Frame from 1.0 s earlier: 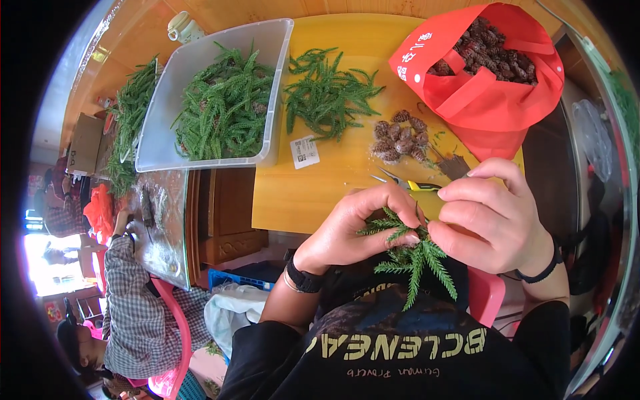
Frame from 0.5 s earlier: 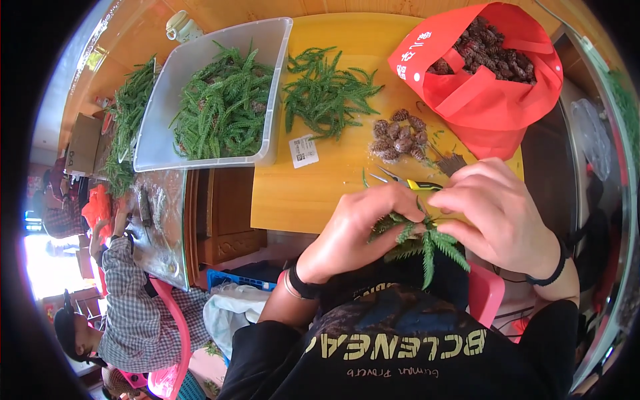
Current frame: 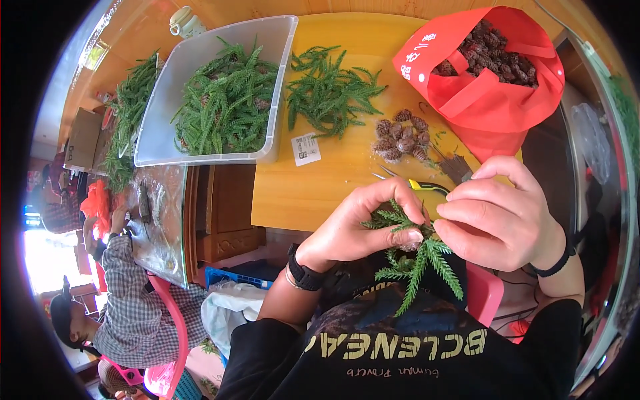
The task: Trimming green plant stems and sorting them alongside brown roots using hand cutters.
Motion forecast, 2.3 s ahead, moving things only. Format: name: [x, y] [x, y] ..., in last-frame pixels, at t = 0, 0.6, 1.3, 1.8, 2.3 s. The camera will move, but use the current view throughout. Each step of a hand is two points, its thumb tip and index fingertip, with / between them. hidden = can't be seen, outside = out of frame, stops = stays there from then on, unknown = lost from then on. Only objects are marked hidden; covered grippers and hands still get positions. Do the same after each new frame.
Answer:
green fir sprig bunch with pine cone: [416, 247] [423, 228] [423, 212] [420, 245] [425, 246]
left hand: [420, 241]/[412, 221] [415, 224]/[419, 214] [411, 223]/[429, 218] [425, 237]/[422, 220] [428, 235]/[426, 220]
right hand: [455, 227]/[452, 227] [454, 213]/[455, 198] [461, 212]/[463, 201] [460, 225]/[461, 218] [460, 229]/[458, 206]

